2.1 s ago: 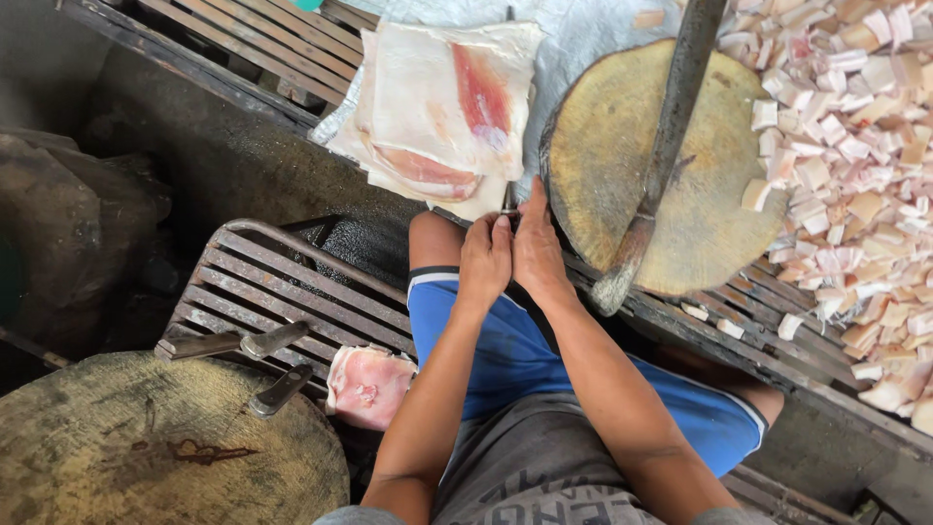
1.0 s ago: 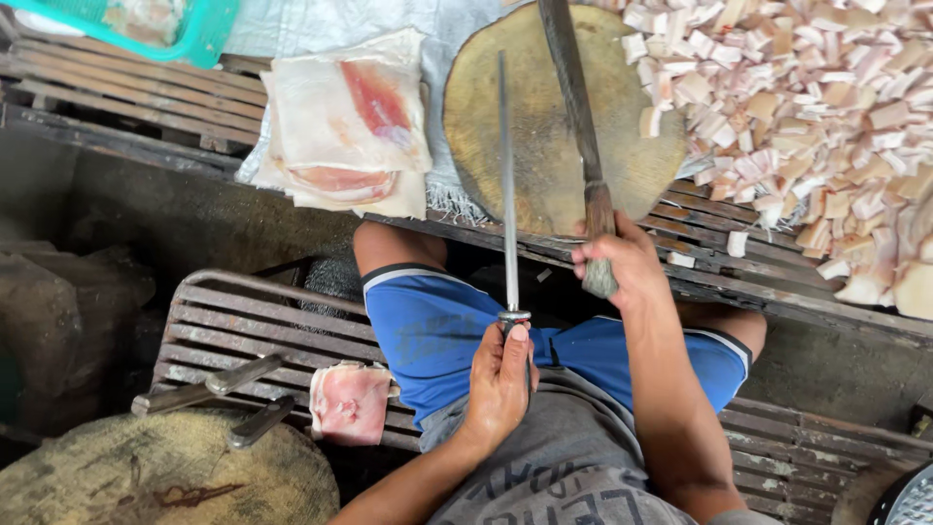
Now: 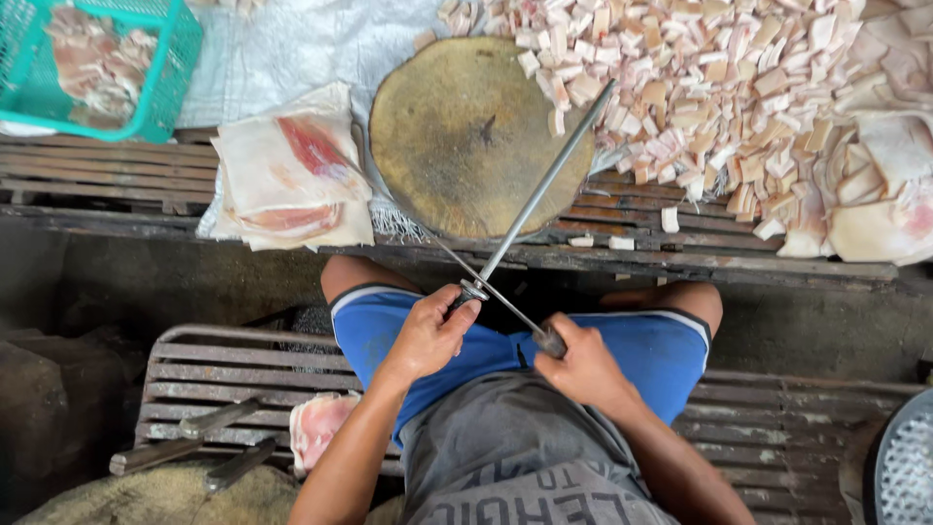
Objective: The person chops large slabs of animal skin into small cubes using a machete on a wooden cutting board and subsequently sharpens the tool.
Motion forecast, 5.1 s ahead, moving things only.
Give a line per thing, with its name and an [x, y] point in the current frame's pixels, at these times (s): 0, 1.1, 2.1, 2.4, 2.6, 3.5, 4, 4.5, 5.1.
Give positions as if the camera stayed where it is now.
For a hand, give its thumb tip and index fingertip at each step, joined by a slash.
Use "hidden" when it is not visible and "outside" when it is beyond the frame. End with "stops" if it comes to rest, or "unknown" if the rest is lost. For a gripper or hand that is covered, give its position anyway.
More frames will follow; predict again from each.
long dark machete: [488, 289] [383, 269] [449, 274] [812, 152] [785, 136] [805, 138] [444, 263] [825, 157] [595, 210]
honing steel with black and red handle: [534, 198] [600, 198] [596, 195] [613, 213] [629, 242] [636, 174] [574, 174] [684, 194] [514, 207]
left hand: [483, 301]/[478, 311] [502, 317]/[494, 332] [501, 324]/[498, 334] [513, 330]/[517, 329] [536, 316]/[539, 317] [527, 303]/[530, 299] [480, 309]/[482, 319] [537, 307]/[533, 301] [451, 313]/[454, 316]
right hand: [538, 354]/[543, 339] [571, 306]/[579, 290] [597, 286]/[610, 269] [689, 262]/[692, 258] [634, 301]/[636, 293] [660, 263]/[664, 250] [588, 291]/[598, 274] [690, 262]/[688, 251] [662, 270]/[681, 252]

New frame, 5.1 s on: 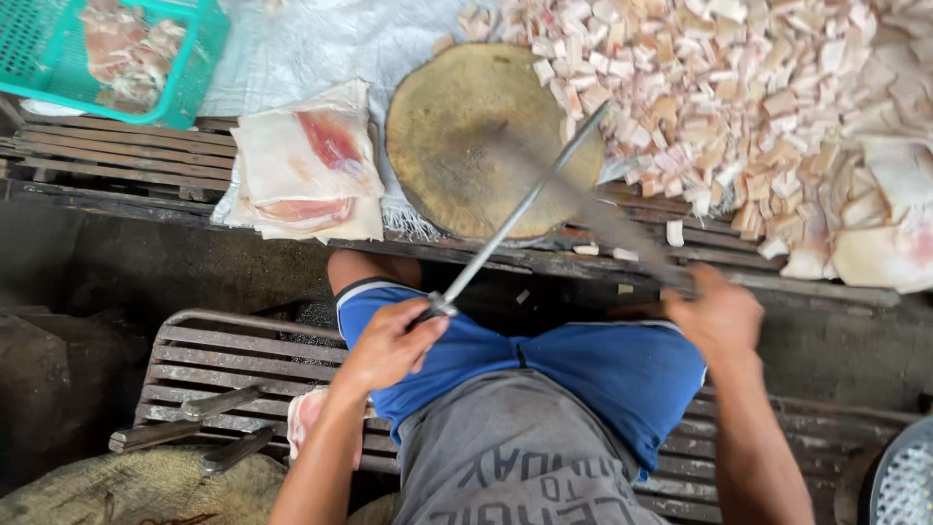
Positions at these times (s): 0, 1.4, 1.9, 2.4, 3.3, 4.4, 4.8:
long dark machete: [601, 219] [798, 191] [504, 241] [728, 143] [713, 148] [406, 153] [474, 176]
honing steel with black and red handle: [519, 211] [637, 253] [573, 194] [648, 215] [443, 111] [390, 144] [390, 144]
left hand: [451, 312]/[454, 316] [531, 312]/[528, 307] [477, 307]/[479, 313] [533, 294]/[529, 293] [425, 197]/[426, 206] [302, 162]/[256, 161] [292, 162]/[271, 165]
right hand: [665, 282]/[685, 265] [668, 282]/[666, 277] [622, 280]/[631, 263] [619, 302]/[626, 291] [643, 303]/[649, 296] [432, 226]/[427, 239] [494, 266]/[487, 250]

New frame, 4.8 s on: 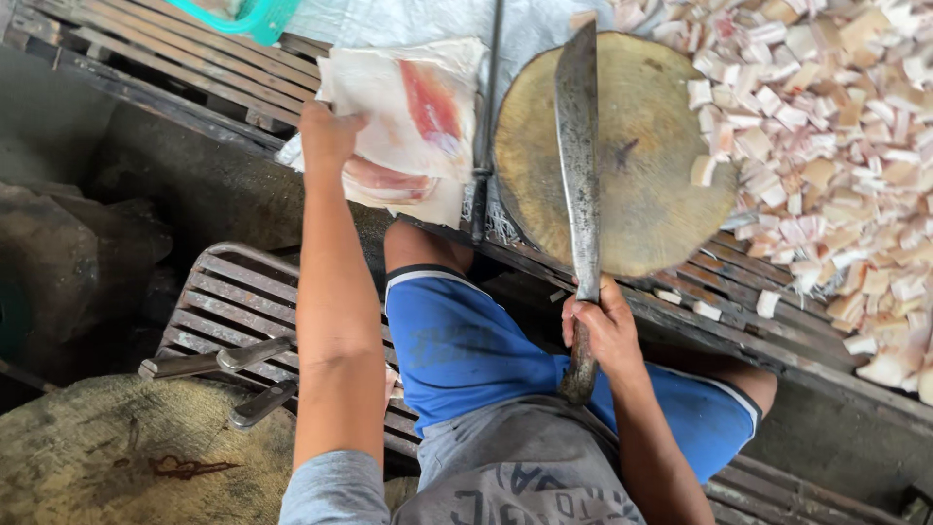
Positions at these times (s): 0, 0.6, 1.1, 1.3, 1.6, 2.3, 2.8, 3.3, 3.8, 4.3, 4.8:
long dark machete: [580, 197] [748, 187] [827, 212] [720, 239] [691, 225] [665, 235] outside [672, 260] [677, 246] [669, 261] outside
white skin slab with red streak: [405, 109] [429, 77] [714, 205] [672, 217] [661, 200] [670, 215] [666, 214] [671, 207] [654, 234] [671, 226] [658, 245]
left hand: [365, 117]/[339, 113] [410, 44]/[407, 45] [605, 201]/[597, 185] [595, 224]/[583, 220] [593, 217]/[582, 208] [613, 255]/[594, 235] [615, 252]/[599, 228] [598, 237]/[591, 217] [592, 274]/[589, 266] [583, 272]/[584, 263] [575, 289]/[578, 278]
right hand: [576, 302]/[571, 282] [743, 297]/[754, 293] [760, 325]/[759, 321] [709, 336]/[716, 324] [686, 342]/[689, 335] [674, 353]/[689, 344] [848, 407]/[849, 400] [695, 374]/[713, 381] [703, 365]/[713, 369] [686, 379]/[702, 385] [859, 415]/[872, 411]

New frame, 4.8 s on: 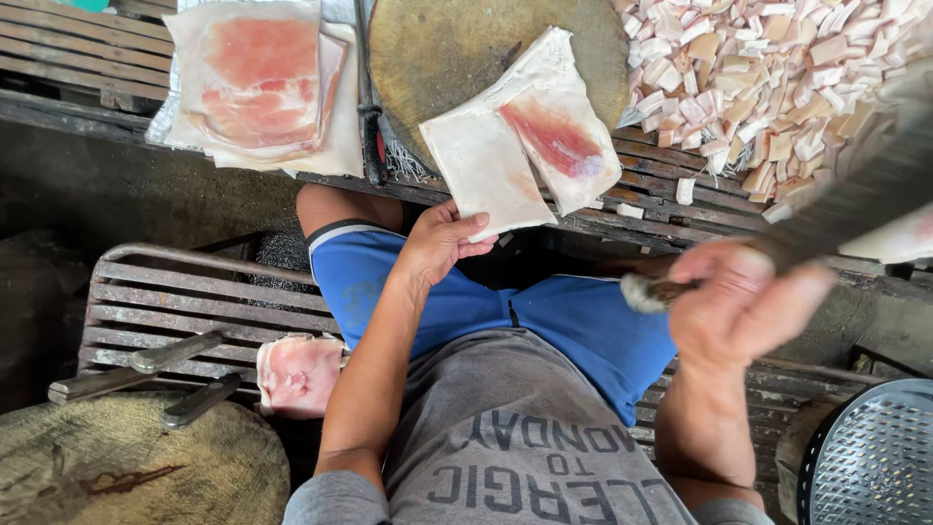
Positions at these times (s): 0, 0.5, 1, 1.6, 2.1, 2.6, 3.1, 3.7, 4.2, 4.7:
long dark machete: [845, 201] [546, 150] [564, 131] [553, 143] [575, 200] [560, 125] [738, 106] [535, 146] [517, 128] [799, 215]
white skin slab with red streak: [525, 139] [588, 110] stops
rectangular white skin piece: hidden [470, 162] [503, 120] [461, 159] [489, 126] [467, 160] [472, 155] [451, 154] [474, 144] [476, 145]
left hand: [482, 217]/[486, 207] [449, 206]/[454, 187] [475, 121]/[481, 111] [424, 177]/[429, 166] [421, 128]/[432, 107] [435, 166]/[421, 145] [441, 172]/[424, 146] [443, 169]/[434, 140] [451, 157]/[426, 131] [454, 162]/[431, 140]
right hand: [725, 254]/[742, 250] [580, 261]/[596, 259] [596, 226]/[615, 228] [596, 233]/[615, 236] [595, 265]/[606, 266] [588, 246]/[597, 243] [690, 233]/[692, 232] [575, 244]/[591, 237] [558, 238]/[572, 238] [652, 215]/[654, 211]

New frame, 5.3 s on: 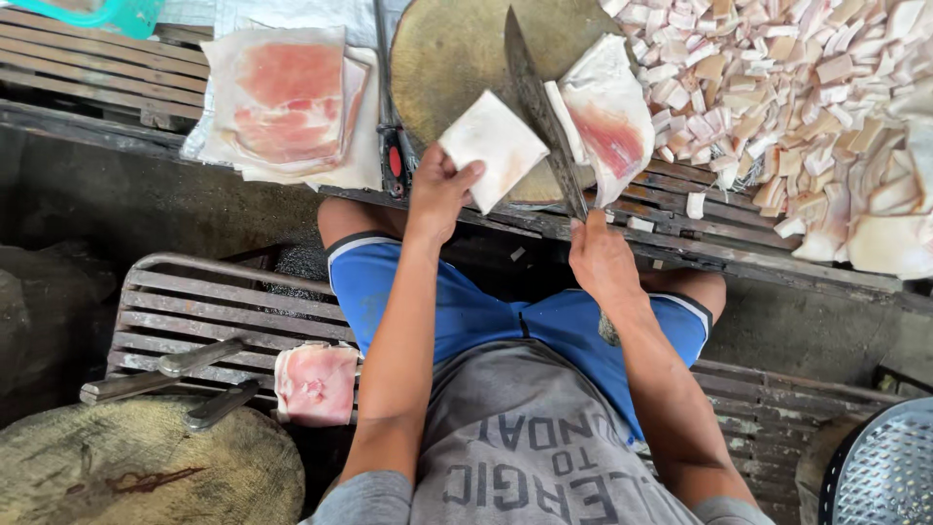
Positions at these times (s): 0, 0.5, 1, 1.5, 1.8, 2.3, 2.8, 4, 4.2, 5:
long dark machete: [545, 124] [512, 155] [776, 201] [550, 169] [631, 157] [655, 176] [642, 166] [613, 153] [573, 148] [573, 159]
white skin slab with red streak: [608, 117] [608, 117] [608, 117] [608, 117] [608, 117] [608, 117] [608, 117] [525, 162] [519, 170] [508, 178]
rectangular white skin piece: [493, 149] [491, 160] [501, 163] [514, 173] hidden hidden hidden hidden hidden hidden
bunch of white skin strips: [569, 124] [569, 124] [569, 124] [569, 124] [576, 133] [578, 145] [518, 99] [441, 53] stops
left hand: [482, 169]/[472, 146] [483, 169]/[457, 151] [483, 176]/[455, 154] [509, 183]/[496, 164] [540, 162]/[557, 136] [508, 175]/[575, 129] [482, 123]/[504, 89] [474, 177]/[471, 165] [474, 183]/[466, 165] [479, 190]/[464, 162]
right hand: [573, 222]/[589, 224] [553, 251]/[571, 253] [614, 245]/[627, 252] [561, 240]/[563, 251] [616, 231]/[610, 243] [632, 238]/[625, 248] [624, 235]/[618, 249] [621, 258]/[627, 244] [602, 262]/[620, 227] [609, 273]/[620, 226]

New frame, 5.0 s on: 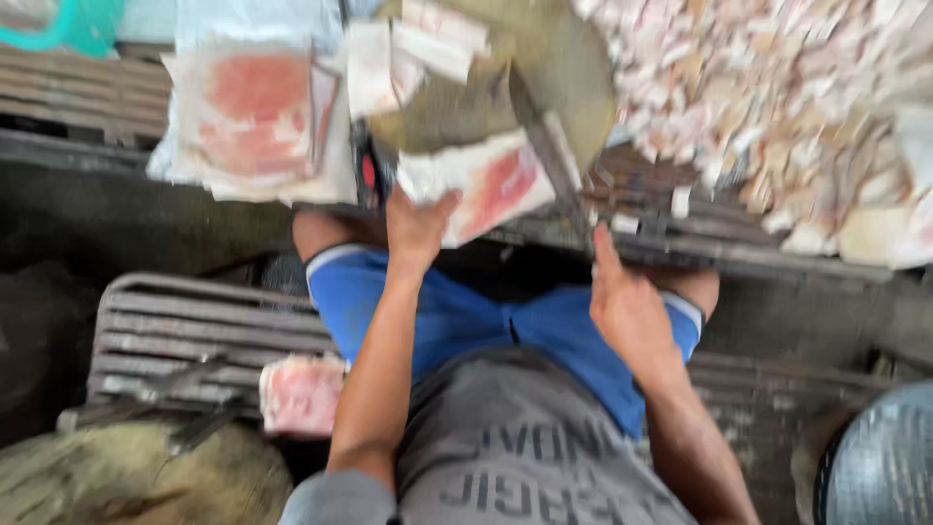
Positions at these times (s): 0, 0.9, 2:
long dark machete: [554, 160] [535, 144] [540, 135]
white skin slab with red streak: [484, 185] [496, 177] [505, 164]
left hand: [457, 196]/[440, 167] [467, 189]/[443, 164] [478, 176]/[457, 166]

